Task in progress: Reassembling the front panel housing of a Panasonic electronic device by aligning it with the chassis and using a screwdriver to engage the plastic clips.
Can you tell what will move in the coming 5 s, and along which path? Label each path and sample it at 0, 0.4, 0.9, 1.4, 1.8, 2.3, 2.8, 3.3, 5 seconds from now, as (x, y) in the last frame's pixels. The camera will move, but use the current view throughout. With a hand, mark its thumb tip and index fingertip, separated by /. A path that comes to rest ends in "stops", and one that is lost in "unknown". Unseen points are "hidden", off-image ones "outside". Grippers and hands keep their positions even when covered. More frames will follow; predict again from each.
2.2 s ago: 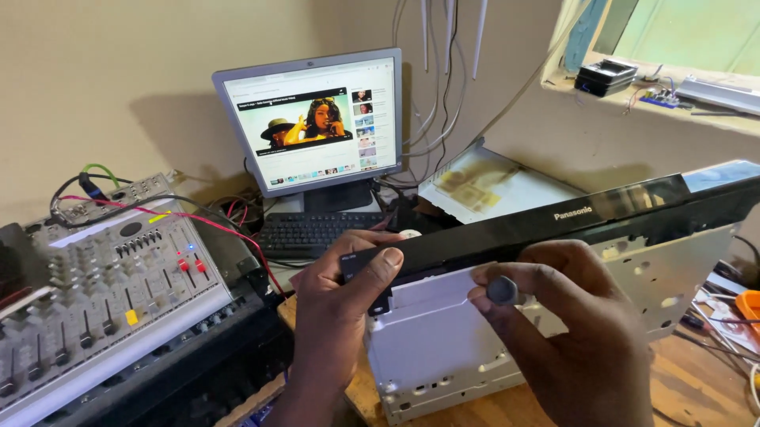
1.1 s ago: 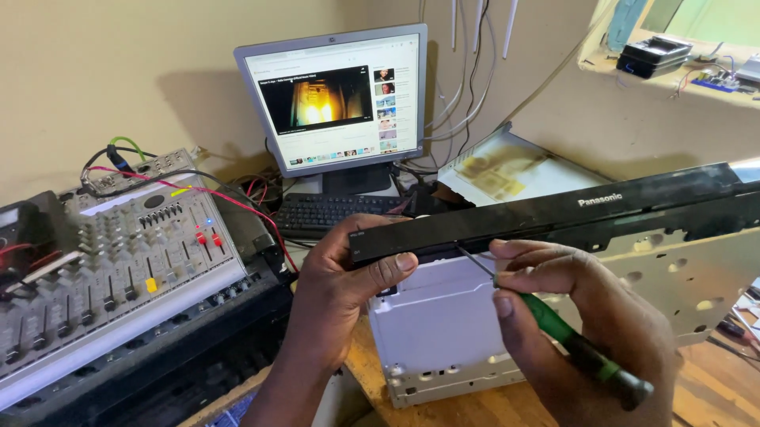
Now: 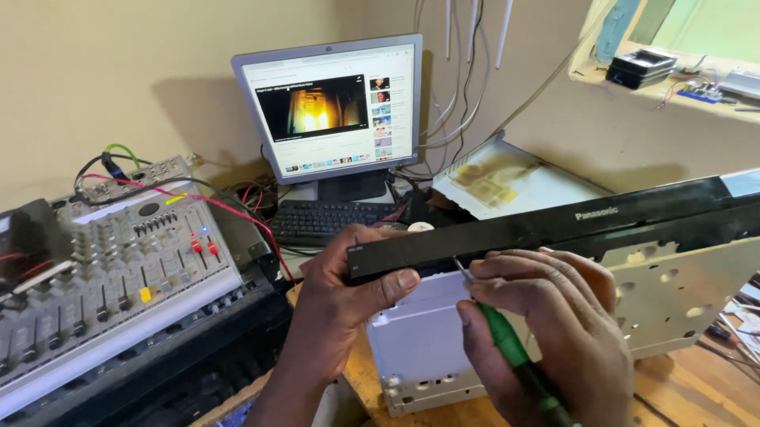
Panasonic DVD player with black front panel: (564, 285) (563, 276) (548, 287) (519, 280) (540, 282) (532, 290) (554, 333) (638, 378) outside
green and black screwdriver: (508, 342) (509, 338) (500, 364) (486, 354) (501, 366) (488, 393) outside outside hidden
left hand: (413, 274)/(404, 252) (416, 276)/(409, 249) (414, 313)/(403, 297) (406, 283)/(398, 265) (406, 294)/(392, 277) (399, 303)/(387, 276) (374, 358)/(360, 330) (406, 294)/(407, 262) (290, 321)/(326, 323)
right hand: (461, 303)/(473, 297) (473, 298)/(469, 292) (465, 320)/(468, 314) (456, 305)/(453, 299) (468, 312)/(467, 308) (468, 318)/(459, 317) outside outside outside

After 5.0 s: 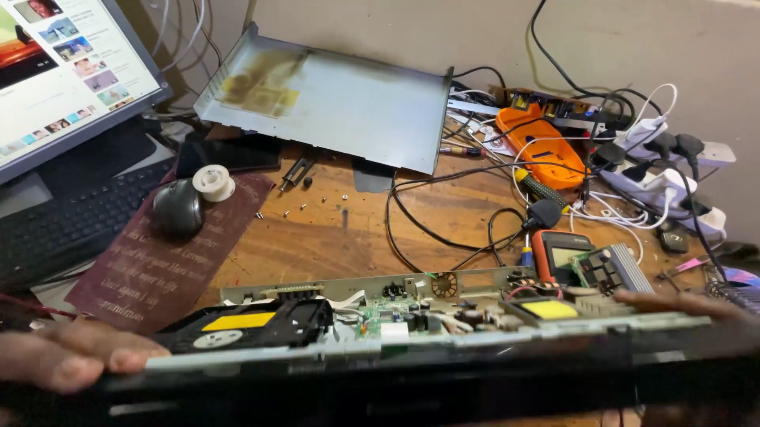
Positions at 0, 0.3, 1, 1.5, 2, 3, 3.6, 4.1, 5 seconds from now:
Panasonic DVD player with black front panel: (404, 350) (377, 239) (426, 258) (414, 257) (404, 244) (436, 243) (438, 237) (439, 237) (446, 246)
green and black screwdriver: hidden (724, 175) (569, 201) (417, 227) (475, 233) (594, 184) (581, 175) (577, 179) (353, 370)
left hand: (16, 405)/(93, 363) (124, 293)/(100, 241) (183, 254)/(151, 235) (189, 263)/(161, 234) (169, 270)/(198, 223) (255, 275)/(239, 238) (248, 257)/(257, 202) (235, 262)/(258, 215) (243, 264)/(254, 213)
right hand: (659, 371)/(675, 279) (673, 176)/(634, 170) unknown

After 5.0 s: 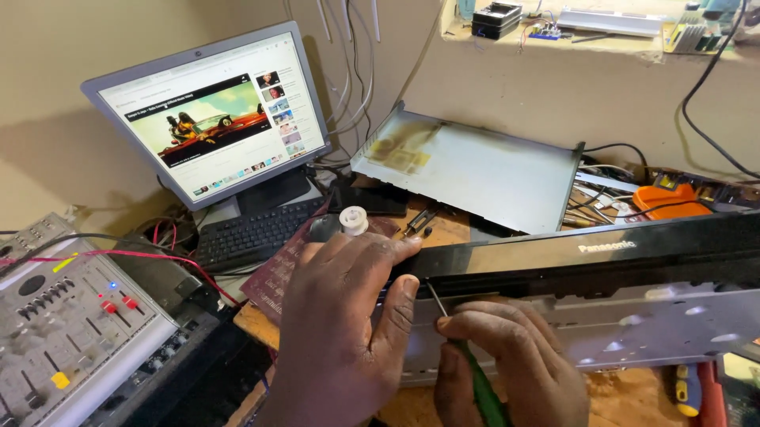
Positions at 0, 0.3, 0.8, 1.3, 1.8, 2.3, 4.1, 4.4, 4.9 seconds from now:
Panasonic DVD player with black front panel: (576, 297) (583, 295) (578, 292) (586, 300) (580, 282) (599, 296) (496, 287) (480, 309) (456, 361)
green and black screwdriver: (481, 382) (489, 388) (440, 312) (447, 323) (595, 342) (543, 285) (518, 252) (545, 343) (630, 379)
left hand: (412, 278)/(418, 245) (416, 291)/(419, 253) (419, 296)/(409, 260) (402, 300)/(381, 260) (401, 289)/(395, 246) (404, 278)/(396, 248) (372, 282)/(372, 254) (365, 321)/(372, 313) (365, 425)/(385, 370)
right hand: (452, 334)/(448, 328) (453, 334)/(457, 336) (450, 341)/(453, 347) (450, 358)/(467, 351) (564, 335)/(544, 296) (461, 273)/(459, 233) (449, 252)/(432, 232) (455, 316)/(453, 284) unknown

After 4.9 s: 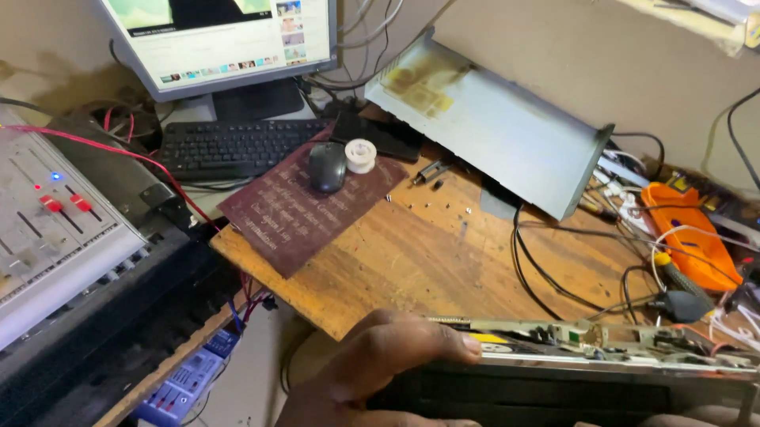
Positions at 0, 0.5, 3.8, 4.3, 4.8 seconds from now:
Panasonic DVD player with black front panel: (594, 374) (597, 393) (756, 294) (704, 281) (579, 240)
green and black screwdriver: (700, 391) (722, 415) outside outside outside
left hand: outside/(473, 359) outside unknown

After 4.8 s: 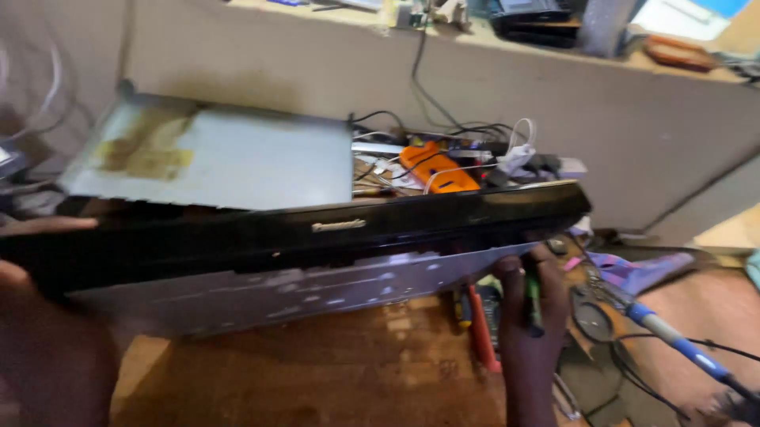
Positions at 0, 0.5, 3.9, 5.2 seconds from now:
Panasonic DVD player with black front panel: (315, 261) (325, 263) (322, 399) (331, 386)
green and black screwdriver: (532, 297) (537, 296) outside outside
left hand: (133, 253)/(84, 239) outside/(59, 249) outside outside
right hand: (511, 262)/(506, 256) (512, 259)/(508, 267) (515, 403)/(498, 390) (499, 394)/(486, 383)

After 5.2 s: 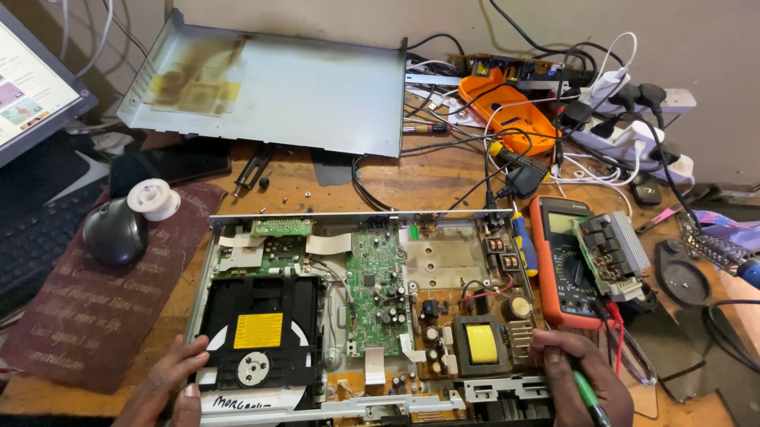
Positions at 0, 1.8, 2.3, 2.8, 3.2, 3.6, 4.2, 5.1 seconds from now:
Panasonic DVD player with black front panel: (368, 323) hidden (358, 313) (339, 251) (360, 202) (362, 191) (348, 176) (343, 169)
green and black screwdriver: (584, 389) hidden (640, 420) outside (759, 187) (705, 196) (621, 214) (608, 225)

